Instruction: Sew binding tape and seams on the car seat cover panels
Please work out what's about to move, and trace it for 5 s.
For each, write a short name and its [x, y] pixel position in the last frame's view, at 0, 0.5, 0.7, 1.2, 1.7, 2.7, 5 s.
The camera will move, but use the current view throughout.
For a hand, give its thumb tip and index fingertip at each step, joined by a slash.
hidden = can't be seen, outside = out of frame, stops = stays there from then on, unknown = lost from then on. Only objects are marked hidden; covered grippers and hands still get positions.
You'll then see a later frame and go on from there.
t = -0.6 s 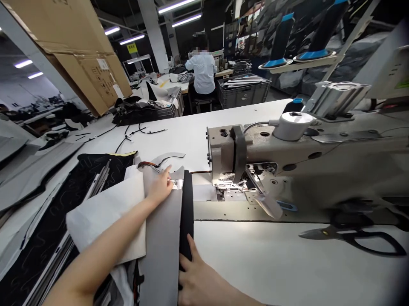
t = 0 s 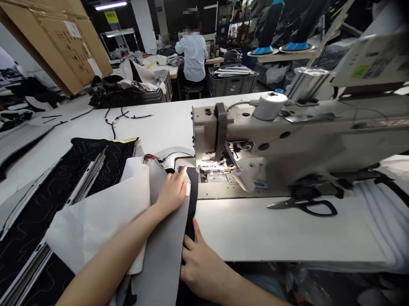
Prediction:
grey and black quilted seat cover: [109, 221] [116, 223] [118, 220] [127, 219] [130, 216] [130, 221] [132, 211]
black leather side panel: [190, 223] [198, 229] [198, 229] [204, 228] [204, 227] [202, 242] hidden
left hand: [184, 180]/[187, 167] [193, 183]/[195, 169] [195, 183]/[199, 176] [201, 184]/[205, 178] [202, 182]/[206, 178] [199, 216]/[203, 188] [94, 254]/[98, 226]
right hand: [176, 266]/[175, 265] [189, 261]/[185, 251] [187, 258]/[183, 250] [191, 260]/[187, 253] [191, 258]/[188, 250] [190, 294]/[185, 285] unknown

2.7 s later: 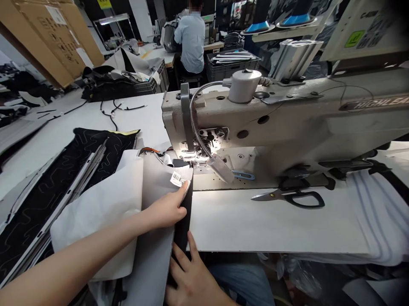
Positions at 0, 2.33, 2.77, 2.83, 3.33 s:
grey and black quilted seat cover: [105, 212] [115, 203] [87, 232] [86, 230] [110, 197]
black leather side panel: [182, 234] hidden hidden [184, 223] [182, 233]
left hand: [179, 208]/[187, 181] [77, 243]/[82, 218] [165, 244]/[165, 207] [178, 257]/[174, 207] [176, 213]/[185, 189]

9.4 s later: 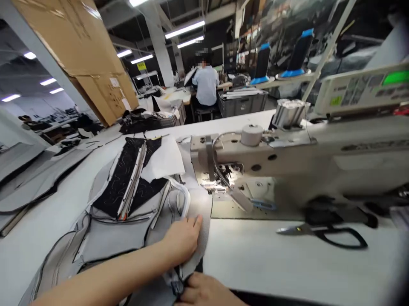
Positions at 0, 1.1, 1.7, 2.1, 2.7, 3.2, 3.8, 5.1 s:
grey and black quilted seat cover: [131, 217] [144, 214] [150, 210] [145, 212] [145, 212] [147, 204] [138, 202] [142, 201]
black leather side panel: [195, 274] [193, 291] [197, 299] [197, 300] [204, 291] [218, 265] [205, 235] [207, 231]
left hand: [193, 240]/[201, 218] [204, 226]/[209, 206] [200, 246]/[207, 219] [188, 252]/[204, 230] [193, 238]/[204, 218] [197, 213]/[207, 202] [197, 219]/[207, 203] [197, 213]/[206, 211]
right hand: outside [186, 295]/[190, 300] [198, 278]/[199, 281] [200, 272]/[196, 270] [214, 284]/[206, 272] [224, 240]/[214, 239] [219, 241]/[207, 241] [219, 244]/[207, 243]

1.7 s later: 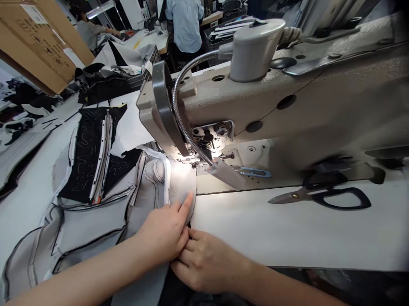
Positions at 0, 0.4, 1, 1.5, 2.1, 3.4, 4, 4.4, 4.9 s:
grey and black quilted seat cover: [109, 204] [105, 206] [104, 206] [106, 196] [94, 195] [100, 192] [109, 192] [108, 187] [111, 183]
black leather side panel: [179, 285] [177, 290] [185, 277] [201, 248] [187, 215] [189, 211] [201, 251] [197, 248] [185, 248]
left hand: [181, 229]/[189, 196] [169, 235]/[188, 207] [174, 220]/[187, 195] [177, 192]/[190, 177] [177, 199]/[189, 179] [177, 192]/[188, 187] [180, 187]/[190, 186] [180, 189]/[187, 191] [189, 182]/[193, 182]
right hand: [179, 263]/[181, 263] [181, 259]/[177, 255] [196, 268]/[188, 255] [208, 219]/[197, 219] [203, 220]/[189, 222] [202, 222]/[189, 224] [206, 221]/[193, 222] [210, 228]/[192, 222] [198, 221]/[180, 212]

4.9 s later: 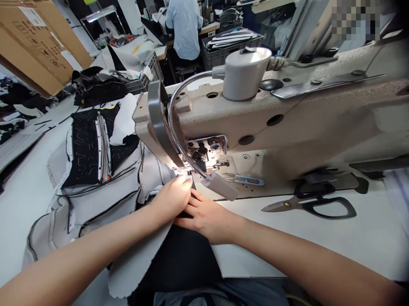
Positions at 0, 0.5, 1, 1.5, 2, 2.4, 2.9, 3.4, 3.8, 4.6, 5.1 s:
grey and black quilted seat cover: [105, 191] [106, 189] [104, 190] [109, 192] [108, 189] [107, 189] [106, 188] [110, 183] [107, 183] [102, 184] [103, 184]
black leather side panel: [179, 259] [151, 265] [151, 270] [157, 269] [158, 266] [158, 264] [160, 264] [160, 253] [164, 255] [168, 251] [169, 252]
left hand: [185, 190]/[189, 190] [150, 196]/[170, 183] [173, 211]/[184, 198] [181, 194]/[183, 196] [178, 198]/[184, 193] [178, 191]/[183, 188] [179, 196]/[185, 198] [183, 184]/[190, 189] [182, 186]/[184, 191] [188, 191]/[189, 180] [186, 192]/[188, 181]
right hand: [193, 231]/[175, 221] [166, 249]/[159, 219] [189, 271]/[162, 254] [177, 236]/[166, 229] [180, 240]/[167, 227] [178, 240]/[165, 224] [187, 243]/[167, 231] [180, 224]/[170, 216] [185, 217]/[179, 214] [201, 187]/[194, 186] [198, 184]/[191, 180]

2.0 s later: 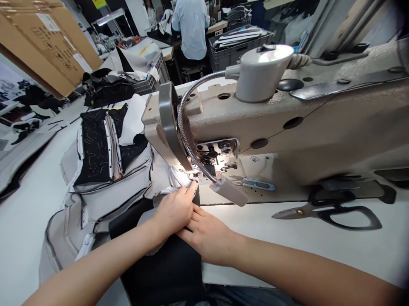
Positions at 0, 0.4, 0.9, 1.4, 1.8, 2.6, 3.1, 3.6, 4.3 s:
black leather side panel: [163, 268] [163, 266] [165, 267] [165, 255] [169, 258] [173, 253] [174, 255] [173, 256] [161, 256]
left hand: [184, 200]/[190, 195] [184, 193]/[189, 189] [185, 197]/[190, 200] [189, 185]/[196, 191] [188, 188]/[190, 192] [194, 193]/[195, 181] [192, 194]/[194, 182] [189, 193]/[191, 180] [186, 203]/[193, 191]
right hand: [185, 243]/[172, 229] [183, 242]/[171, 226] [192, 246]/[172, 233] [186, 226]/[175, 217] [191, 219]/[185, 216] [208, 190]/[200, 188] [204, 186]/[197, 181] [204, 190]/[196, 183] [198, 243]/[185, 231]

